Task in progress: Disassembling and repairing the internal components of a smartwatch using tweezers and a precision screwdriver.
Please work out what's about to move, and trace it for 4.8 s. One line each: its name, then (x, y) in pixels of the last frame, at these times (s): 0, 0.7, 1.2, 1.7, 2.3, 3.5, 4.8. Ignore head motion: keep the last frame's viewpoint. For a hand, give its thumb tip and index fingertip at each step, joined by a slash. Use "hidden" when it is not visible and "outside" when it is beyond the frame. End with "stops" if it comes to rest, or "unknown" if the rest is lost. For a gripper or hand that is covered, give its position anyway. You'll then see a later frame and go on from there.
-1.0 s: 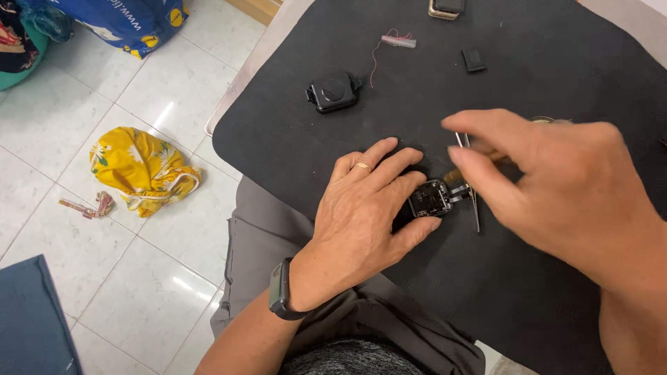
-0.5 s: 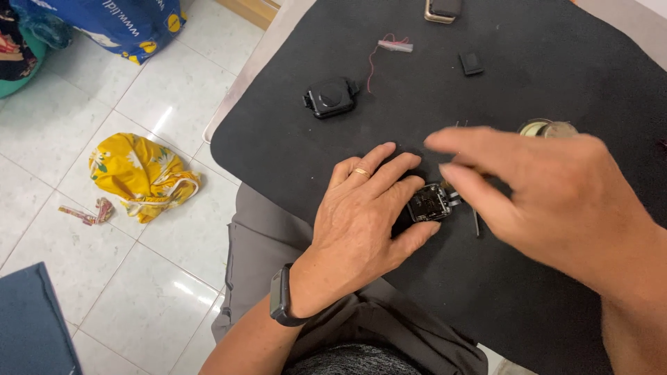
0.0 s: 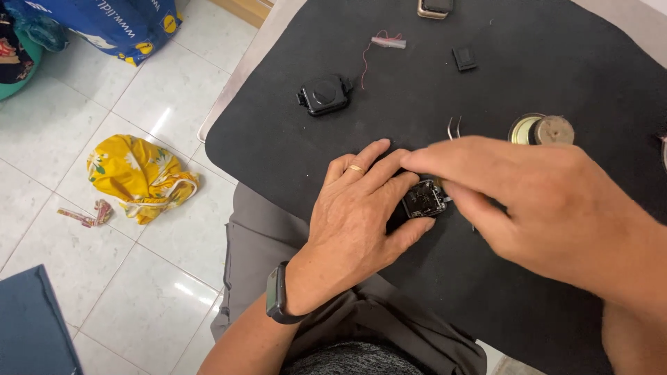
precision screwdriver: (456, 172) (458, 172) (449, 172) (460, 173) (461, 174) (455, 176) (474, 171)
right hand: (457, 180)/(416, 157) (441, 152)/(434, 130) (452, 169)/(425, 144) (463, 166)/(425, 138) (466, 173)/(424, 138) (463, 182)/(416, 152) (447, 155)/(445, 136)

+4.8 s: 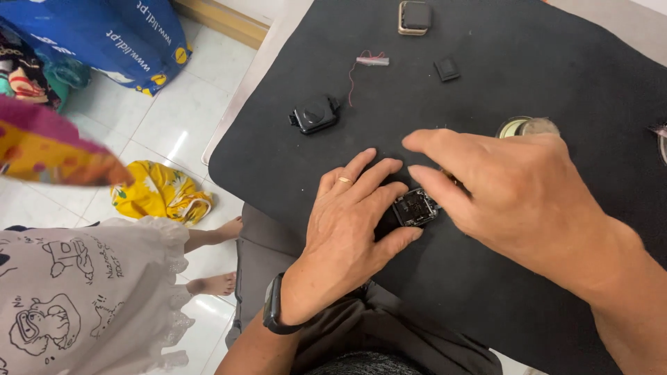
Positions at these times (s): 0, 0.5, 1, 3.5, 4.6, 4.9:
precision screwdriver: (450, 177) (490, 178) hidden hidden (477, 182) hidden
left hand: (420, 229)/(403, 192) (457, 241)/(443, 201) (429, 246)/(424, 203) unknown
right hand: (424, 163)/(420, 146) (475, 184)/(455, 144) (447, 189)/(421, 153) (442, 180)/(432, 162) (459, 170)/(439, 155) (455, 179)/(434, 152)

